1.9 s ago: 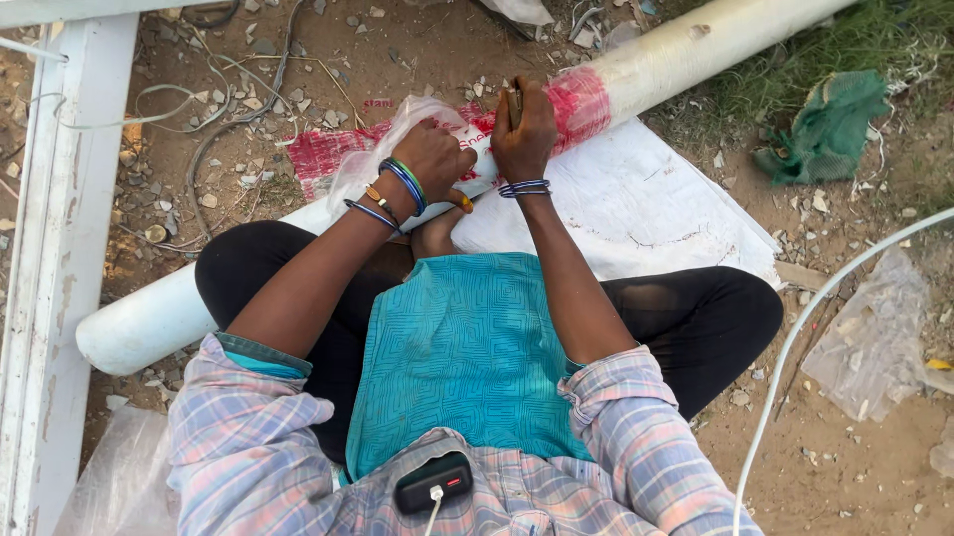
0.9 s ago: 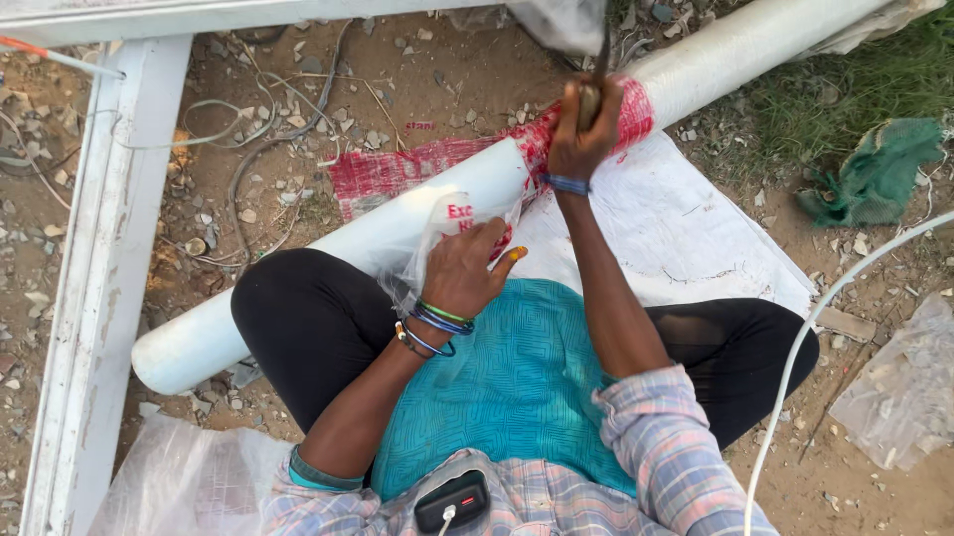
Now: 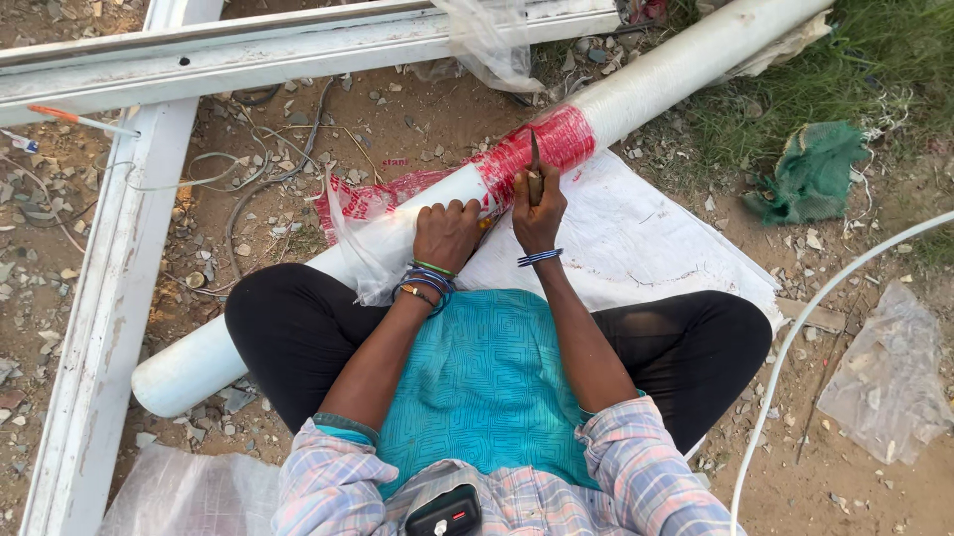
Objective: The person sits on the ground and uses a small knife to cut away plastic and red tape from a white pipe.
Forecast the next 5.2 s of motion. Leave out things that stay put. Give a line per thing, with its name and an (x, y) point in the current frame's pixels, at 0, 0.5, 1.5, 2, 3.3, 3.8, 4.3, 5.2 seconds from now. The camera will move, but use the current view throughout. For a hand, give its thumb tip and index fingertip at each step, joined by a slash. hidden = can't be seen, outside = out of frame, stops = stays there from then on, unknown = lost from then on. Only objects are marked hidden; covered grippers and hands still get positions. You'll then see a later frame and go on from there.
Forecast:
white pipe with red tape: (484, 180) (483, 198) (479, 181) (472, 178) (470, 181) (480, 191) (474, 185) (458, 189)
small knife: (535, 167) (515, 190) (503, 216) (505, 188) (480, 152) hidden hidden (484, 219)
clear plastic wrap with red lettering: (365, 246) (361, 248) (372, 236) (353, 196) (366, 193) (379, 226) (329, 216) (329, 216)
left hand: (472, 219)/(469, 213) (480, 246)/(462, 229) (474, 245)/(469, 226) (464, 224)/(450, 213) (475, 216)/(463, 213) (464, 266)/(442, 276) (488, 242)/(478, 204) (442, 242)/(455, 219)
right hand: (522, 172)/(532, 166) (516, 196)/(519, 184) (505, 227)/(513, 220) (496, 187)/(505, 177) (494, 155)/(493, 141) (481, 144)/(486, 135) (487, 109)/(502, 126) (486, 231)/(482, 201)

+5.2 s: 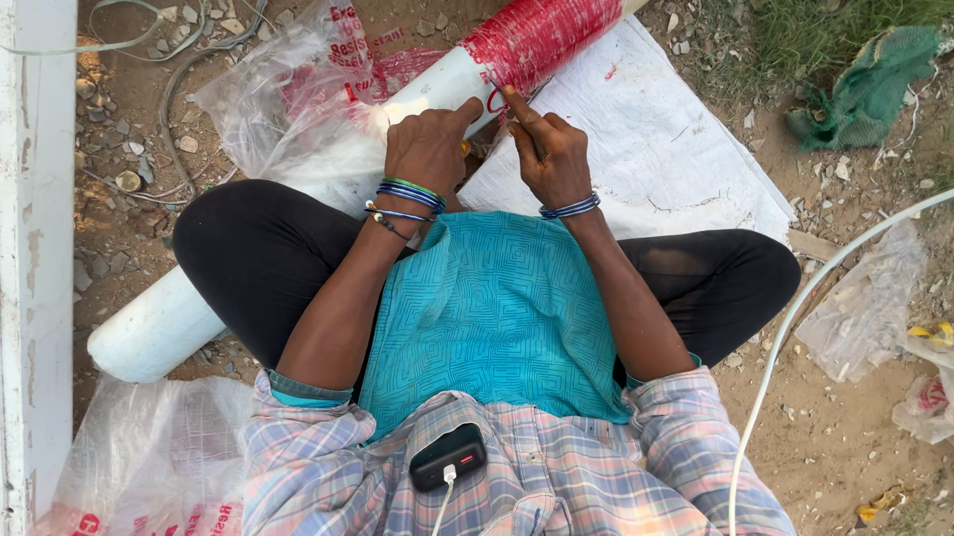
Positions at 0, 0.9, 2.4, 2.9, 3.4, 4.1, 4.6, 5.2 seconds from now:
white pipe with red tape: (477, 67) (477, 58) (489, 61) (494, 64) (500, 64) (508, 63) (493, 48) (496, 57)
small knife: (510, 113) (539, 110) hidden hidden hidden outside outside outside
clear plastic wrap with red lettering: (298, 104) (290, 68) (285, 101) (321, 99) (336, 85) (398, 65) (412, 102) (374, 47)
left hand: (453, 140)/(472, 111) (463, 159)/(465, 120) (486, 99)/(470, 97) (498, 138)/(483, 138) (306, 109)/(248, 125) (304, 71)/(310, 104) (396, 184)/(392, 198) (389, 269)/(362, 264)
right hand: (511, 130)/(510, 89) (530, 145)/(536, 107) unknown

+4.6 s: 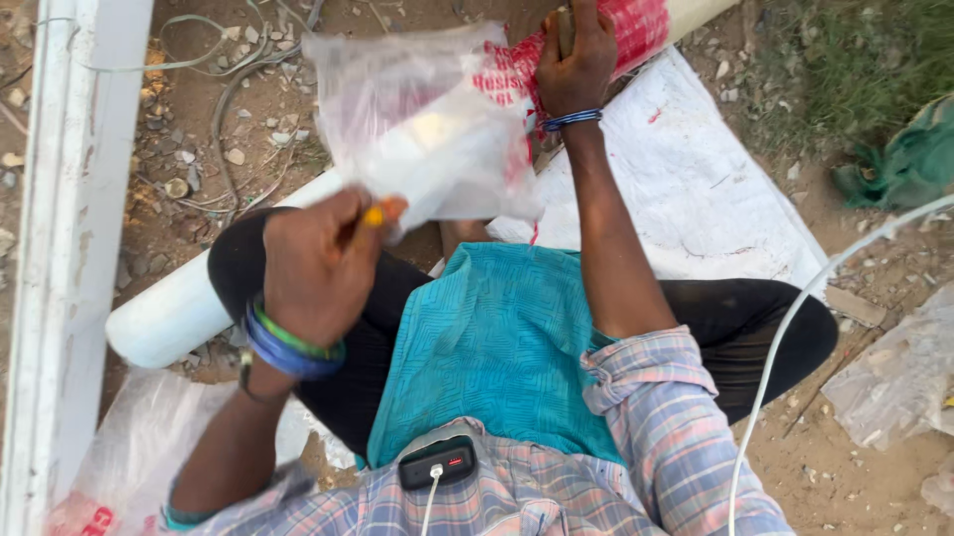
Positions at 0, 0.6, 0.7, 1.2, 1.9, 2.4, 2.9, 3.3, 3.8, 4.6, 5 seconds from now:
white pipe with red tape: (514, 86) (517, 95) (522, 99) (540, 107) (532, 68) (519, 97) (549, 112) (552, 120) stops
small knife: (565, 21) (573, 23) (623, 29) (659, 157) (646, 152) (639, 181) (620, 157) (599, 166) (588, 181) (591, 187) (619, 187)
clear plastic wrap with red lettering: (425, 131) (411, 90) stops
left hand: (395, 206)/(391, 219) (371, 287)/(347, 279) (495, 246)/(456, 187) (546, 154)/(541, 74) (516, 114)/(511, 110) (511, 132)/(479, 100) (537, 126)/(508, 101) (608, 217)/(581, 213) (602, 221)/(574, 218) (604, 226)/(576, 221) (583, 209)/(553, 213)
right hand: (555, 23)/outside (559, 28)/(576, 1) (588, 57)/(601, 35) (630, 168)/(638, 159) (618, 169)/(625, 162) (615, 192)/(624, 183) (597, 173)/(605, 162) (581, 177)/(591, 168) (579, 174)/(581, 171) (571, 176)/(580, 169) (617, 192)/(600, 188)

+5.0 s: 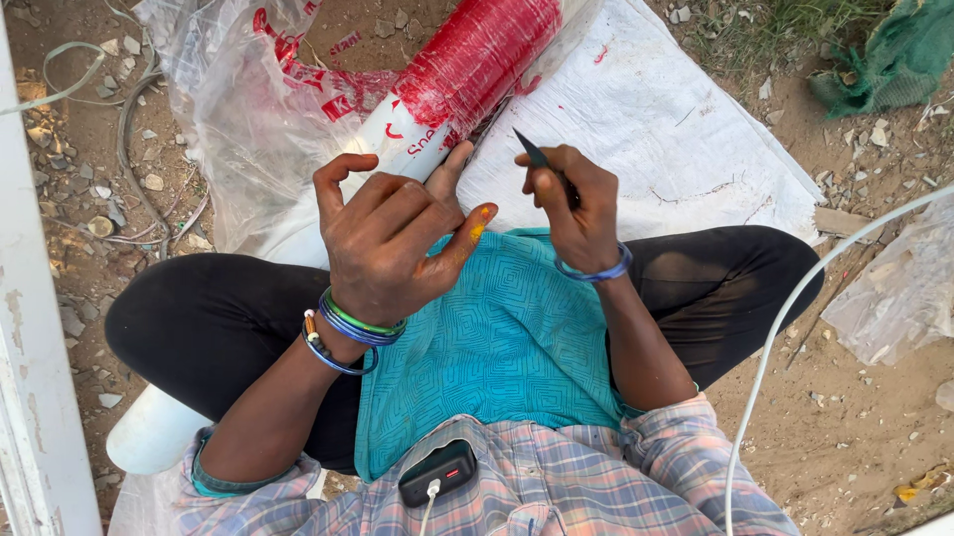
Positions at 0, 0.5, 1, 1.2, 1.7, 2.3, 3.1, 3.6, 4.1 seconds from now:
small knife: (543, 161) (497, 247) (503, 242) (505, 240) (512, 232) (508, 233) (512, 236) (531, 206) (527, 178)
left hand: (489, 215)/(453, 227) (472, 208)/(446, 221) (466, 212)/(444, 221) (466, 214)/(444, 221) (477, 213)/(447, 222) (472, 204)/(469, 166) (467, 203)/(468, 167) (475, 206)/(467, 164) (473, 195)/(459, 153)
right hand: (538, 172)/(524, 162) (492, 248)/(497, 218) (491, 241)/(501, 211) (492, 239)/(502, 210) (506, 236)/(501, 212) (500, 241)/(499, 223) (526, 221)/(489, 253) (547, 187)/(507, 219) (507, 192)/(505, 178)

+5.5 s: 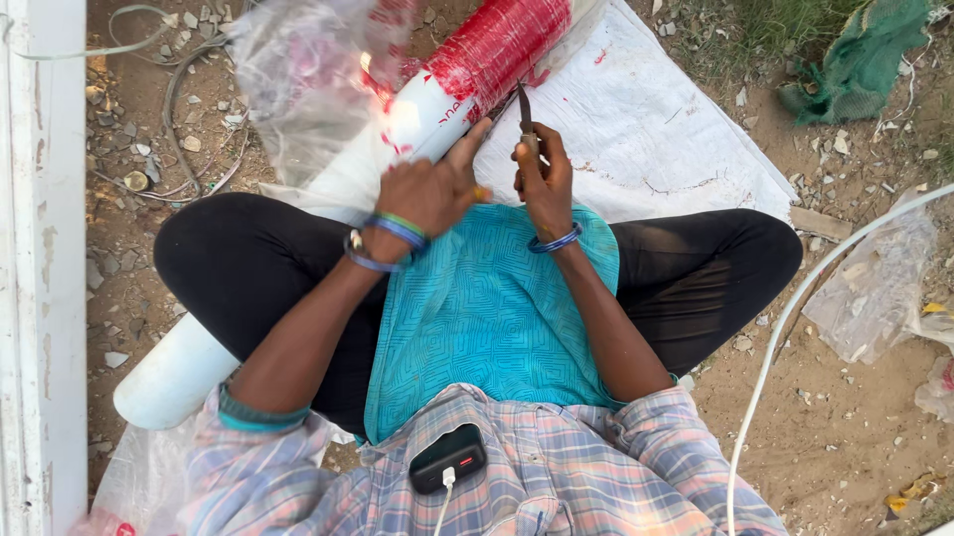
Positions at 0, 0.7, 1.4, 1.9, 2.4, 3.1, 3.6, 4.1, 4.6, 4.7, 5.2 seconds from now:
white pipe with red tape: (444, 92) (444, 92) (444, 92) (444, 92) (423, 4) outside outside (356, 40) (361, 42) (354, 30) (351, 29)
small knife: (528, 128) (459, 144) (420, 133) (462, 141) (634, 185) (568, 192) (560, 190) (545, 192) (555, 186) (558, 191) (536, 205)
clear plastic wrap with red lettering: (325, 101) (267, 118) hidden hidden hidden hidden hidden hidden hidden hidden hidden
left hand: (464, 177)/(446, 176) (124, 68)/(164, 89) outside outside (531, 18)/outside outside outside (530, 31)/outside (518, 27)/outside (510, 25)/outside (508, 10)/outside
right hand: (518, 145)/(523, 129) (457, 160)/(461, 133) (419, 157)/(409, 111) (448, 168)/(449, 128) (598, 193)/(603, 177) (540, 206)/(535, 193) (528, 206)/(527, 191) (519, 211)/(521, 196) (527, 203)/(533, 188) (529, 207)/(534, 190) (512, 223)/(516, 204)

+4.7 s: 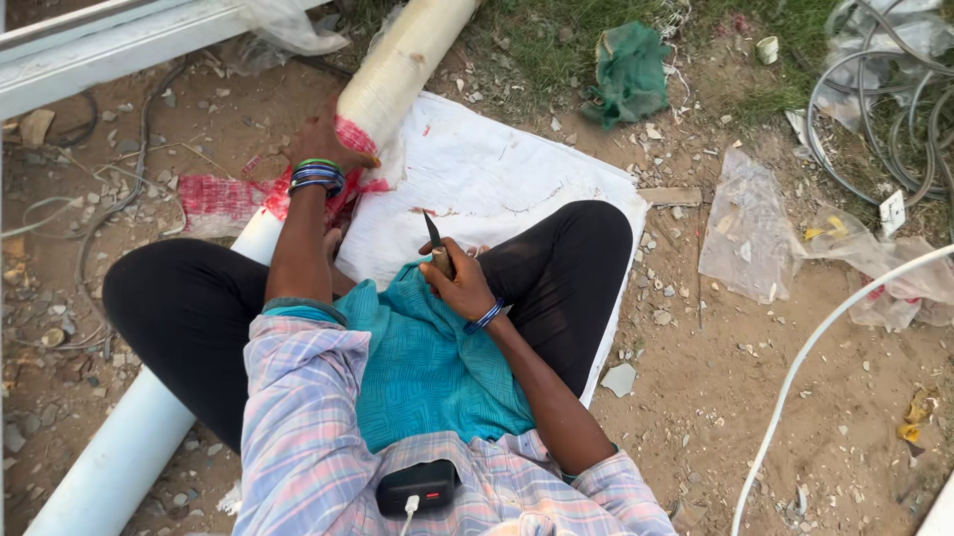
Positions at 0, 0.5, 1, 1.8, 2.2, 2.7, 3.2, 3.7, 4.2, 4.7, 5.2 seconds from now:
white pipe with red tape: (282, 219) (281, 220) (280, 217) (319, 264) (345, 270) (359, 282) (355, 294) (352, 294) (357, 292) stops
small knife: (438, 247) (424, 261) (429, 270) (446, 262) (428, 231) (384, 216) (388, 212) (386, 218) (386, 224) (382, 217) (383, 212)
left hand: (376, 172)/(331, 96) (372, 165)/(321, 95) (372, 167)/(321, 104) (379, 191)/(345, 148) (337, 204)/(329, 170) (336, 224)/(329, 206) (346, 259)/(339, 243) (344, 245)/(342, 237) (351, 259)/(344, 233) stops
right hand: (421, 266)/(423, 255) (410, 279)/(411, 268) (410, 287)/(413, 271) (431, 262)/(433, 248) (428, 239)/(418, 226) (390, 223)/(364, 222) (388, 218)/(371, 205) (384, 231)/(360, 222) (385, 236)/(363, 233) (383, 227)/(368, 226) (384, 225)/(365, 225)

